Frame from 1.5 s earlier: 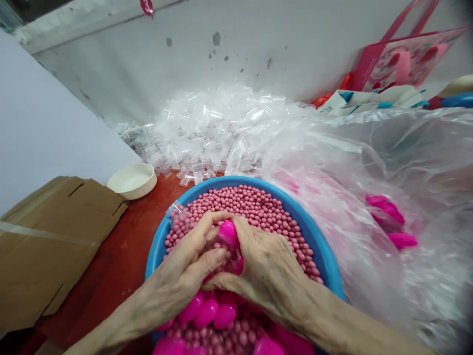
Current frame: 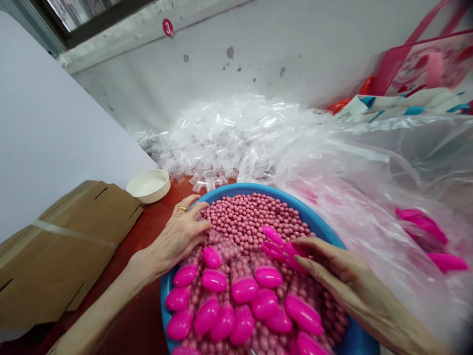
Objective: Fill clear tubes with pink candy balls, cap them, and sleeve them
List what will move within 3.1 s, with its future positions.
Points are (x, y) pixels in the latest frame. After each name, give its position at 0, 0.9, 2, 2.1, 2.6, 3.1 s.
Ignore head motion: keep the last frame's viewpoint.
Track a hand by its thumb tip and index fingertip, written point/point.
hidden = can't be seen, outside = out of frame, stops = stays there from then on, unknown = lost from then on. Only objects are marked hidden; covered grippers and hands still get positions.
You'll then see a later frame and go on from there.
clear tube of pink candy: (209, 236) (264, 264) (265, 284) (262, 284) (259, 282) (262, 285)
pink flip-top cap: (282, 244) (273, 219) (250, 242) (247, 243) (248, 237) (250, 243)
left hand: (203, 230)/(209, 232) (271, 268)/(265, 254) (274, 281)/(279, 253) (270, 274)/(273, 256) (270, 269)/(268, 252) (271, 272)/(272, 251)
right hand: (298, 257)/(289, 248) (293, 241)/(294, 225) (278, 245)/(277, 260) (266, 261)/(269, 256) (255, 277)/(263, 248) (261, 281)/(267, 258)

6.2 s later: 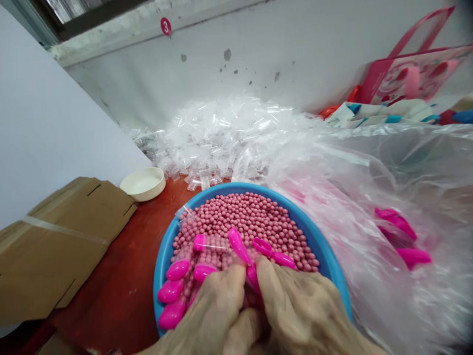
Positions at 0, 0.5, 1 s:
clear tube of pink candy: (249, 295) (237, 270) (236, 278)
pink flip-top cap: (246, 260) (240, 239) (252, 246)
left hand: (261, 325)/(261, 294) (247, 284)/(250, 272) (238, 291)/(254, 297)

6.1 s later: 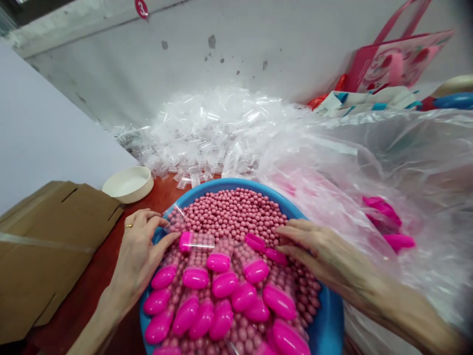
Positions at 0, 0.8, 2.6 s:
clear tube of pink candy: (170, 229) (217, 263) (203, 288)
pink flip-top cap: (265, 249) (255, 244) (220, 268)
left hand: (177, 231)/(169, 229) (215, 255)/(211, 251) (216, 287)/(224, 248)
right hand: (285, 245)/(274, 245) (270, 253)/(253, 243) (238, 278)/(223, 261)

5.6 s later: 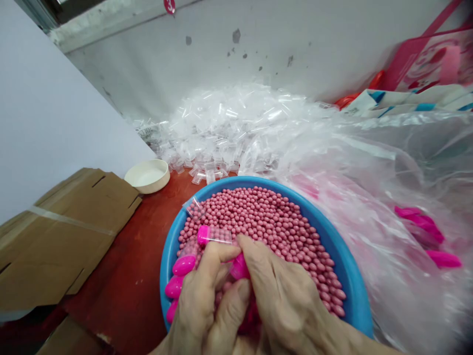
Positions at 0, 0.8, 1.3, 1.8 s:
clear tube of pink candy: (224, 286) (214, 282) hidden hidden
pink flip-top cap: (239, 266) (226, 262) (225, 281) (224, 308)
left hand: (246, 275)/(241, 256) (236, 273)/(245, 271) unknown
right hand: (251, 279)/(232, 243) (254, 242)/(223, 253) unknown

